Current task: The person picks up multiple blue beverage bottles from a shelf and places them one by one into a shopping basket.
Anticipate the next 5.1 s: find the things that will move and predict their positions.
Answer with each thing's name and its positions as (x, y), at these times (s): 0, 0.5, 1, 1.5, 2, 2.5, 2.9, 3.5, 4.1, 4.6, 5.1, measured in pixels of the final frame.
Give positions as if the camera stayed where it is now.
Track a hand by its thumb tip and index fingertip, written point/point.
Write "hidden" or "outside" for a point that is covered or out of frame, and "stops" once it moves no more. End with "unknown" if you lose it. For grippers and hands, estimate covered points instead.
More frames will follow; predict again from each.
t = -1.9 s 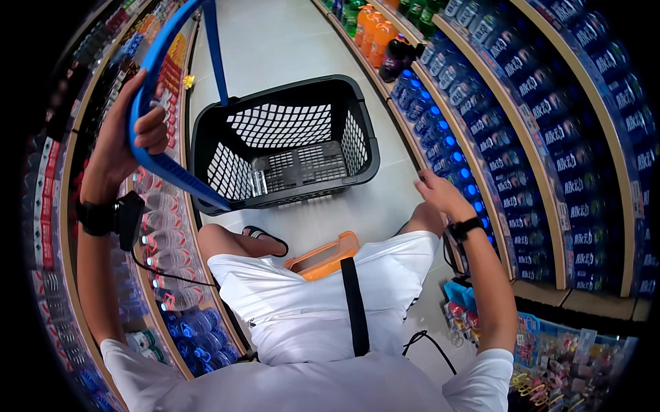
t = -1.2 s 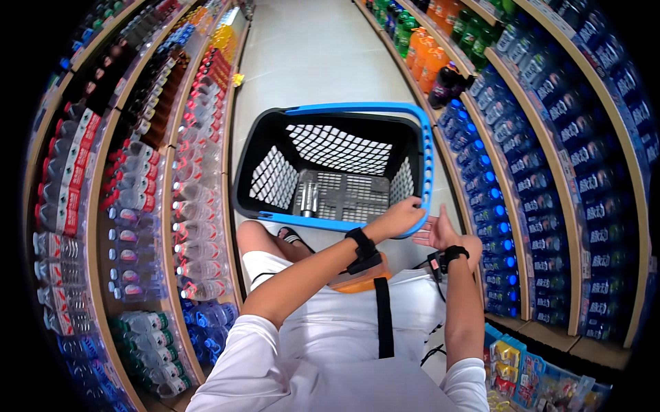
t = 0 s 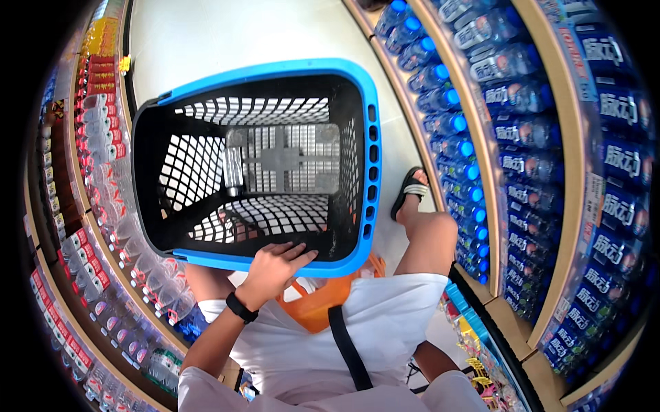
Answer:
black shopping basket with blue handle: (258, 165) (274, 166) (266, 172) (259, 167) (259, 165) (271, 167) (302, 149) (302, 151) (292, 172) (273, 218) (273, 218)
blue Mizone drink bottle: hidden (599, 271) (599, 271) (605, 244) (606, 231) (604, 259) (593, 283) (586, 261) (542, 315) (390, 221) (361, 190)
orange plastic stool: (325, 291) (360, 265) (357, 300) stops
left hand: (296, 271)/(311, 251) (331, 265)/(340, 249) (344, 250)/(340, 233) (343, 249)/(339, 231) (340, 250)/(335, 232) (357, 250)/(359, 232) (364, 247)/(367, 231) (368, 240)/(368, 227) (391, 251)/(394, 232) (402, 311)/(367, 268) (370, 257)/(345, 228)
right hand: (389, 307)/(386, 305) (431, 286)/(430, 280) (544, 322)/(551, 312) unknown

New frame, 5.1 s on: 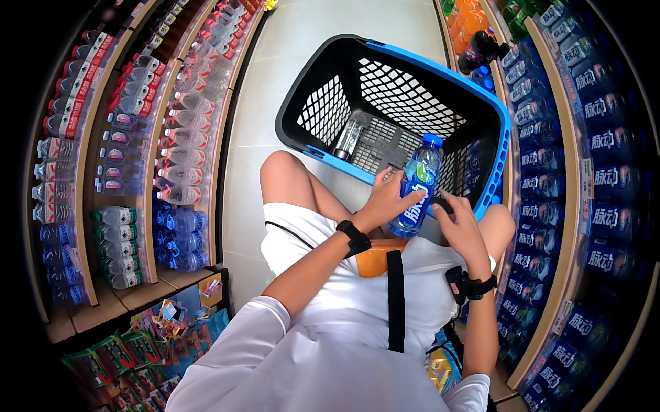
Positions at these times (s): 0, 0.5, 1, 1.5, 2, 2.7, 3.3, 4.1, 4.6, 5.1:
blue Mizone drink bottle: (417, 185) (419, 189) (419, 189) (419, 191) (419, 190) (421, 196) (422, 202) (425, 196) (439, 185) (447, 185)
left hand: (423, 196)/(410, 178) (425, 203)/(407, 180) (426, 202)/(409, 180) (426, 205)/(409, 183) (425, 201)/(407, 181) (423, 208)/(411, 185) (424, 216)/(419, 185) (433, 205)/(420, 185) (424, 187)/(419, 176) (421, 176)/(419, 176)
right hand: (435, 209)/(444, 190) (445, 233)/(449, 210) (452, 219)/(449, 202) (478, 176)/(466, 172) (461, 176)/(448, 175) (458, 177)/(448, 176) (466, 173)/(448, 183) (458, 172)/(445, 172) (467, 168)/(458, 169) (488, 171)/(472, 168)

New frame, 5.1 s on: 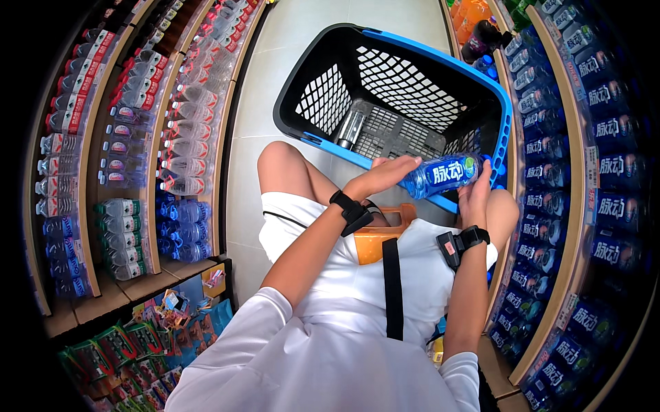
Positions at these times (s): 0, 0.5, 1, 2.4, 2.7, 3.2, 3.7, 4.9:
left hand: (419, 164)/(418, 165) (426, 194)/(419, 169) (423, 172)/(417, 171) (423, 168)/(416, 157) (426, 175)/(420, 159) (423, 172)/(420, 155) (423, 170)/(417, 153) (417, 187)/(415, 166)
right hand: (488, 159)/(472, 157) (501, 168)/(481, 157) (498, 166)/(478, 153) (491, 166)/(479, 156) (493, 170)/(481, 157) (488, 171)/(480, 159) unknown

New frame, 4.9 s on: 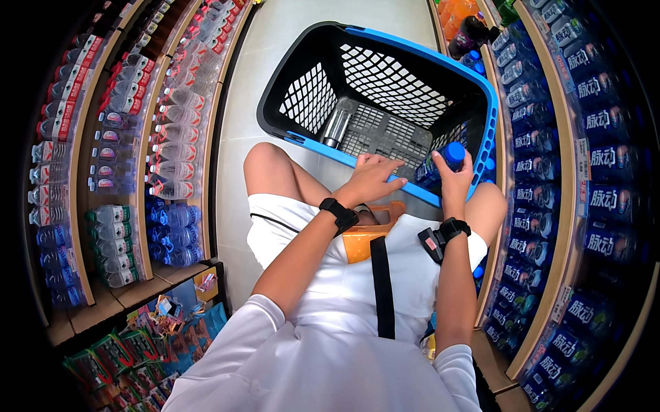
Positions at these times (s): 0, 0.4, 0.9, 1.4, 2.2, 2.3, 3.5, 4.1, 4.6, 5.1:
blue Mizone drink bottle: (439, 167) (429, 167) (424, 168) (398, 169) (392, 173) (391, 173) (388, 170) (398, 166) stops
right hand: (440, 152)/(453, 147) (426, 158)/(440, 148) (424, 160)/(439, 150) (415, 166)/(432, 153) (424, 172)/(435, 161) (425, 172)/(436, 162) (421, 179)/(429, 175) (417, 181)/(426, 177) stops

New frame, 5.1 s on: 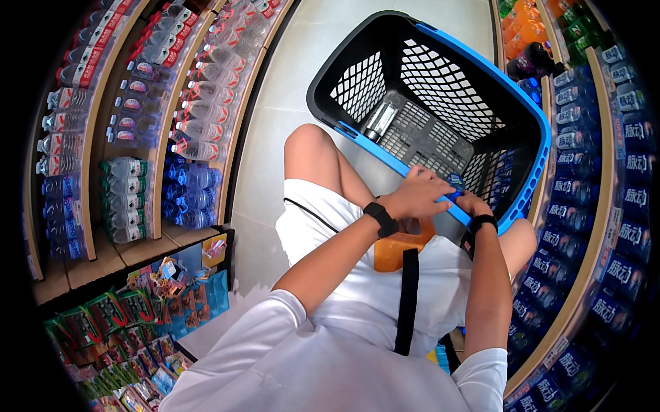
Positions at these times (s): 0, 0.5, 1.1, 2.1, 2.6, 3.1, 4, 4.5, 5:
black shopping basket with blue handle: (431, 116) (431, 116) (451, 123) (447, 118) (437, 114) (436, 111) (436, 103) stops
blue Mizone drink bottle: (454, 187) (426, 143) stops
blue Mizone drink bottle: (576, 365) (576, 365) (576, 365) (575, 363) (587, 354) (561, 307) (431, 193) stops
left hand: (448, 207)/(452, 190) (453, 206)/(455, 190) (439, 205)/(445, 194) (435, 201)/(441, 189) (436, 211)/(443, 193) (442, 203)/(444, 190) (447, 187)/(437, 169) (449, 185)/(439, 168) (452, 190)/(441, 171)
right hand: (454, 200)/(461, 195) (458, 196)/(460, 200) (597, 331)/(602, 321) (599, 367)/(604, 363) (600, 347)/(606, 349) (590, 321)/(607, 304) (458, 153)/(455, 156) (465, 153)/(449, 156) (476, 153)/(451, 159)

